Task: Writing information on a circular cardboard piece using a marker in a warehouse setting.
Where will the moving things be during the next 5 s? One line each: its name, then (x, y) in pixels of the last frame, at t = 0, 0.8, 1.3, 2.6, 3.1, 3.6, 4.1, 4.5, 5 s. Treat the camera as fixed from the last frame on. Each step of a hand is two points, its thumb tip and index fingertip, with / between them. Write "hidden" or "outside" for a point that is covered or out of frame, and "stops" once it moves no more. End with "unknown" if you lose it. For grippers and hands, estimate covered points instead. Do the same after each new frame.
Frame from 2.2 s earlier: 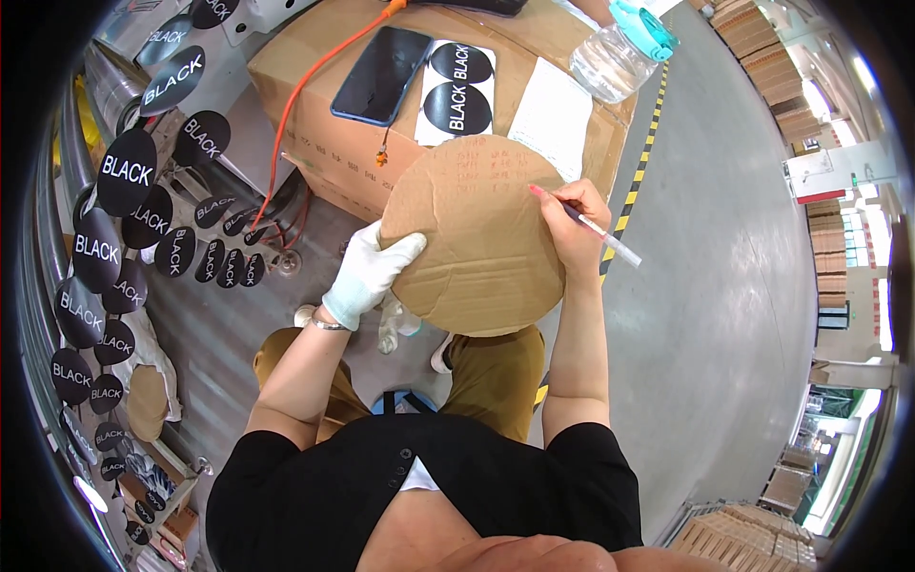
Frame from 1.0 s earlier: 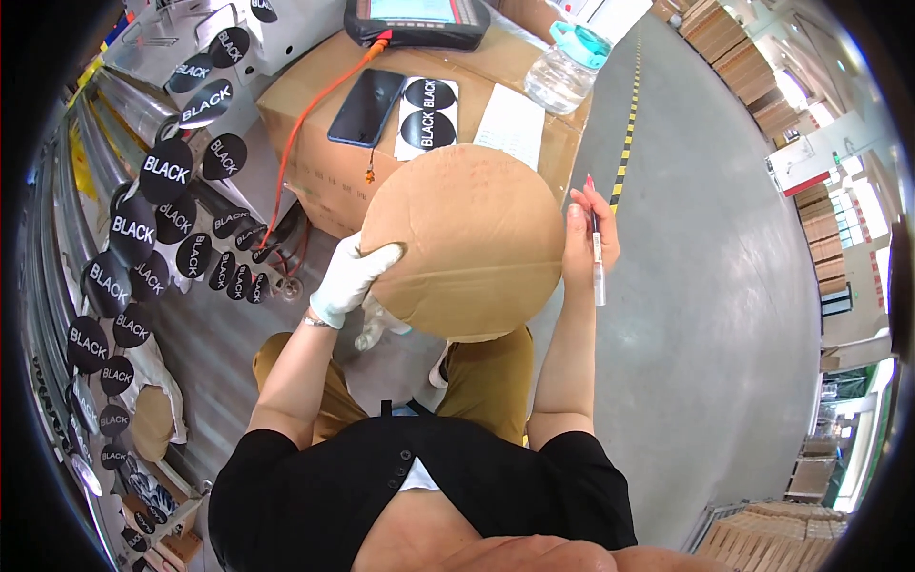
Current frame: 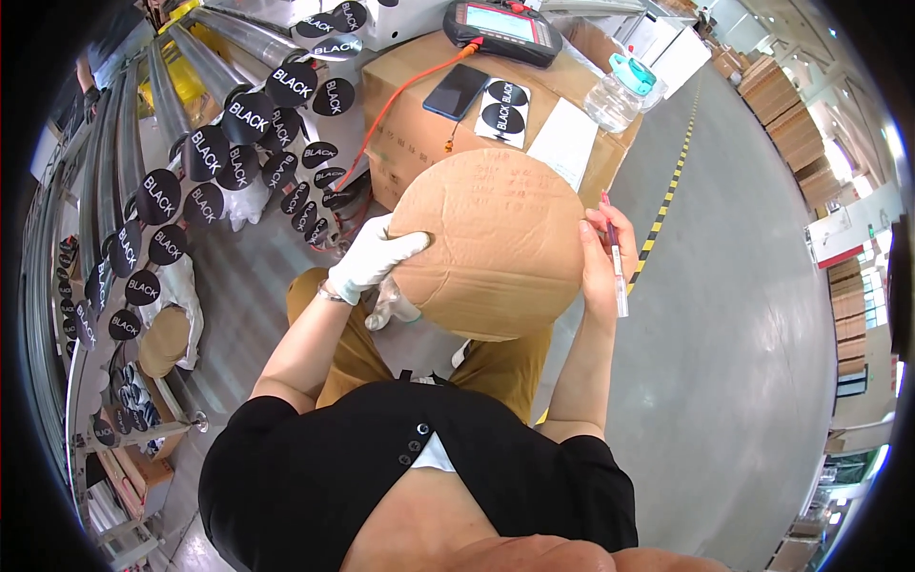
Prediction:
round cardboard disc: (488, 245) (496, 217) (501, 213) (394, 272) (309, 337) (337, 326) (319, 320) (331, 309) (357, 315)
red marker pen: (613, 252) (579, 225) (582, 189) (574, 244) (492, 239) (427, 303) (380, 327) (360, 346) (339, 355)
clear pen cap: (622, 299) (596, 262) (616, 205) (607, 285) (544, 198) (394, 245) (337, 285) (316, 311) (294, 328)
left hand: (425, 237)/(433, 223) (446, 213)/(453, 202) (455, 203)/(461, 195) (323, 292)/(327, 264) (258, 391)/(252, 364) (280, 364)/(274, 331) (276, 348)/(269, 317) (295, 328)/(249, 276) (292, 336)/(292, 314)
right hand: (585, 225)/(601, 206) (563, 200)/(562, 190) (571, 166)/(561, 173) (552, 223)/(547, 210) (478, 232)/(463, 248) (406, 303)/(434, 330) (362, 333)/(400, 354) (342, 363)/(384, 366) (327, 382)/(369, 368)

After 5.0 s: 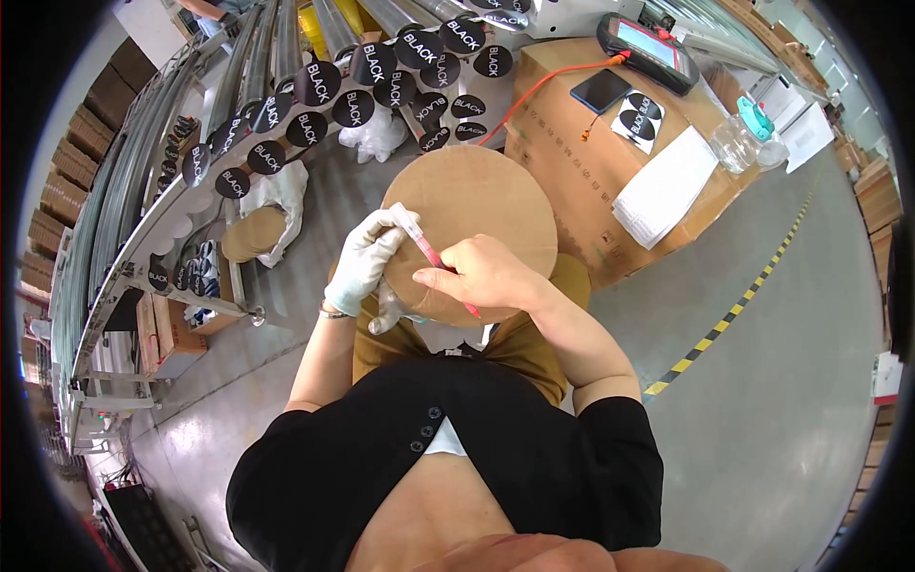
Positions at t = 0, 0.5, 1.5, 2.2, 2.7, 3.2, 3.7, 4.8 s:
round cardboard disc: (469, 233) (482, 250) (504, 240) (570, 247) (578, 228) (638, 208) (663, 212) (662, 211)
red marker pen: (437, 263) (443, 280) (605, 206) (688, 224) (687, 209) (745, 225) (691, 190) (685, 196)
clear pen cap: (407, 223) (408, 247) (603, 254) (683, 254) (676, 231) (746, 252) (718, 210) (713, 213)
left hand: (401, 232)/(409, 214) (404, 250)/(418, 239) (432, 247)/(446, 215) (508, 227)/(522, 205) (517, 204)/(527, 184) (587, 184)/(597, 170) (629, 187)/(637, 177) (630, 189)/(635, 187)
right hand: (419, 277)/(460, 286) (431, 292)/(462, 295) (579, 193)/(590, 169) (678, 206)/(683, 199) (683, 196)/(691, 185) (739, 192)/(733, 184) (677, 167)/(672, 169) (657, 179)/(671, 188)

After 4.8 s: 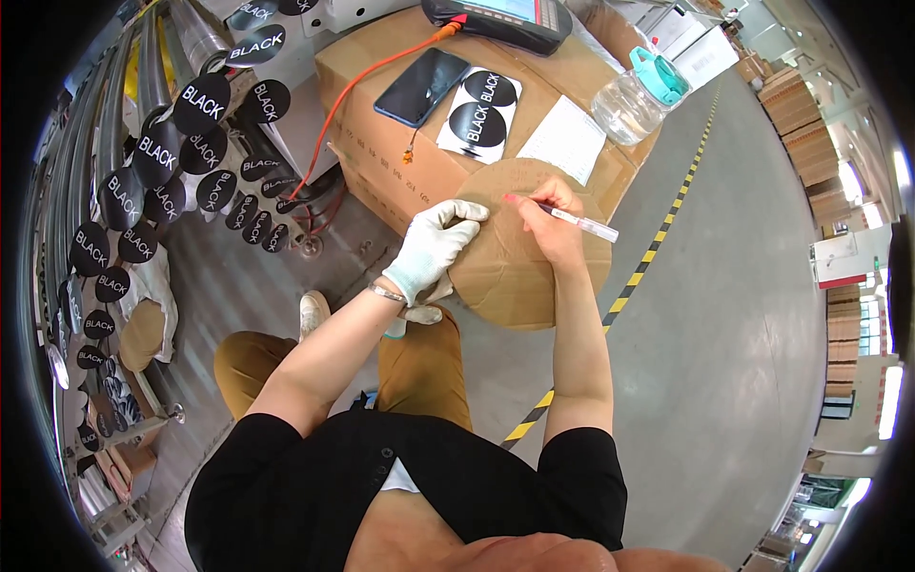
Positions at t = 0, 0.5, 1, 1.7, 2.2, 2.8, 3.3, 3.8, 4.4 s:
red marker pen: (559, 214) (560, 214) (556, 216) (557, 216) (553, 218) (565, 215) (559, 224) (605, 227) (575, 220)
clear pen cap: (602, 232) (602, 230) (598, 232) (599, 233) (595, 235) (609, 235) (601, 245) (631, 267) (614, 252)
right hand: (516, 198)/(537, 207) (520, 198)/(538, 205) (513, 198)/(536, 206) (514, 199)/(537, 208) (512, 200)/(534, 210) (522, 199)/(544, 209) (517, 201)/(538, 212) (589, 192)/(594, 205) (543, 191)/(555, 200)

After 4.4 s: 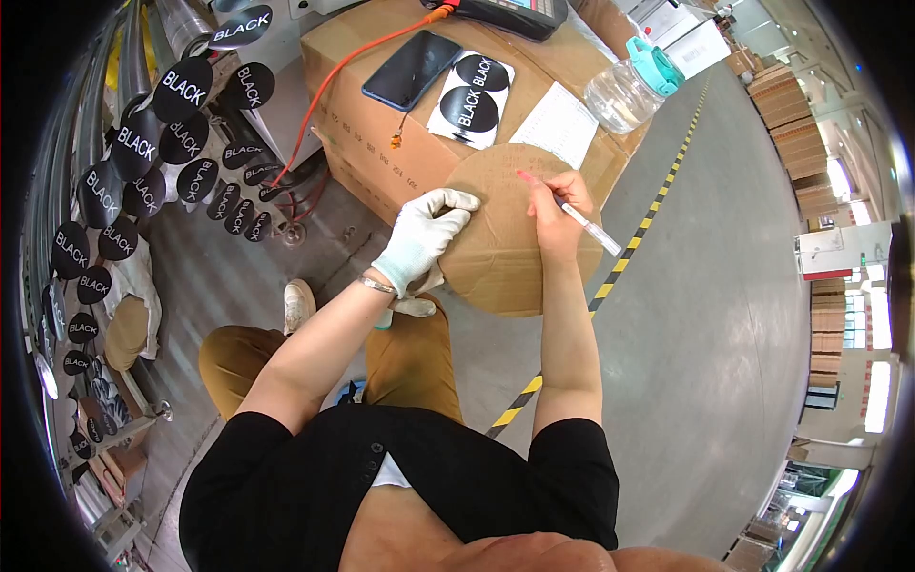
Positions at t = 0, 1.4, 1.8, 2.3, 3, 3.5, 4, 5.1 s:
red marker pen: (568, 209) (581, 211) (612, 206) (602, 207) (544, 208) stops
clear pen cap: (606, 242) (618, 245) (647, 242) (639, 236) (581, 233) stops
right hand: (535, 179)/(547, 188) (555, 180)/(566, 191) (589, 173)/(598, 189) (572, 180)/(584, 191) (503, 182)/(523, 195) stops

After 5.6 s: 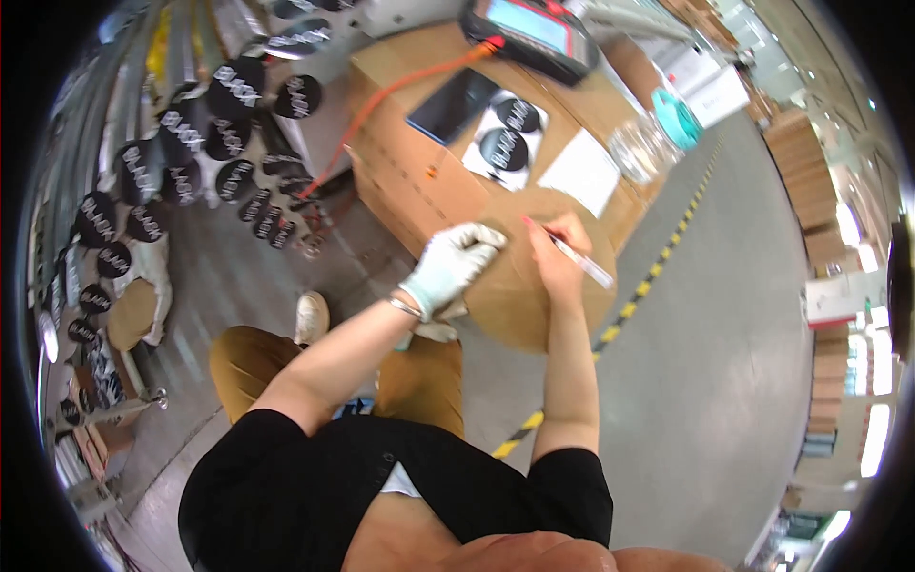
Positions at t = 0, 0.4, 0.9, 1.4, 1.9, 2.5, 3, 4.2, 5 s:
round cardboard disc: (539, 269) (541, 274) (543, 274) (543, 302) (486, 421) (427, 481) (351, 450) (290, 431) (294, 422)
red marker pen: (566, 250) (570, 251) (577, 254) (586, 347) (538, 466) (559, 524) (541, 487) (341, 480) (342, 497)
clear pen cap: (599, 275) (598, 274) (605, 276) (623, 407) (581, 511) (579, 553) (609, 498) (431, 528) (429, 543)
left hand: (492, 249)/(497, 246) (499, 248)/(504, 247) (502, 251)/(505, 247) (462, 301)/(474, 290) (383, 435)/(393, 426) (319, 488)/(318, 491) (271, 459)/(273, 453) (240, 444)/(240, 450) (239, 434)/(242, 437)
right hand: (531, 224)/(546, 239) (537, 223)/(555, 237) (542, 222)/(557, 241) (554, 308)/(578, 316) (488, 433)/(519, 449) (523, 506)/(547, 511) (469, 478)/(480, 468) (277, 447)/(283, 450) (270, 467)/(289, 466)

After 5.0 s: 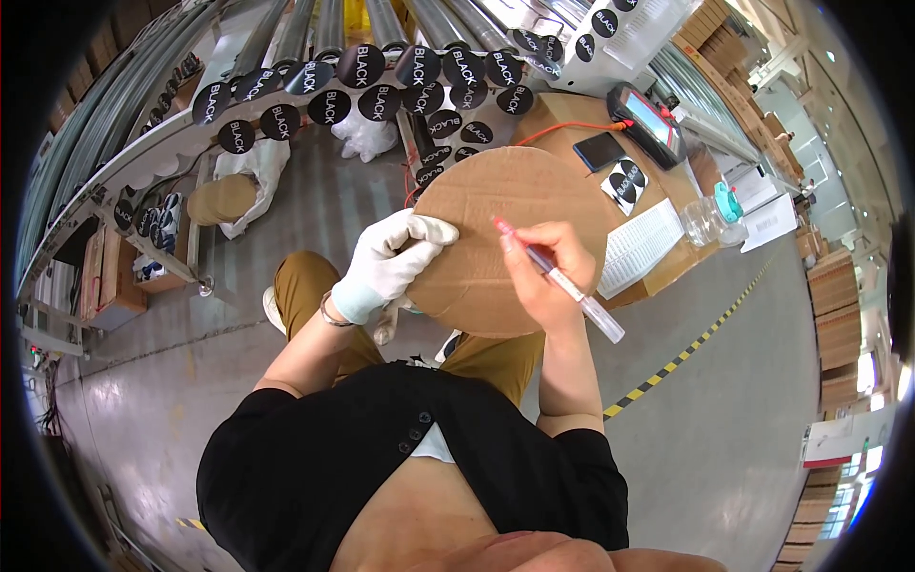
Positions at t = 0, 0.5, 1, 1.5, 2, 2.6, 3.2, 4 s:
round cardboard disc: (508, 240) (487, 246) (486, 263) (455, 222) (416, 209) (346, 178) (284, 194) hidden
red marker pen: (555, 273) (456, 294) (478, 294) (482, 238) (403, 240) (347, 222) (280, 233) (183, 253)
clear pen cap: (605, 322) (442, 270) (443, 260) (382, 212) (352, 216) (305, 227) (244, 242) (165, 247)
left hand: (433, 246)/(439, 245) (433, 258)/(439, 249) (434, 241)/(439, 246) (359, 198)/(382, 211) (329, 204)/(355, 213) (292, 228)/(300, 224) (230, 240)/(250, 233) (320, 249)/(322, 251)
right hand: (508, 238)/(523, 243) (466, 313)/(486, 316) (483, 321)/(509, 323) (460, 247)/(455, 240) (370, 241)/(367, 222) (317, 231)/(316, 218) (259, 245)/(256, 234) (180, 251)/(187, 260)

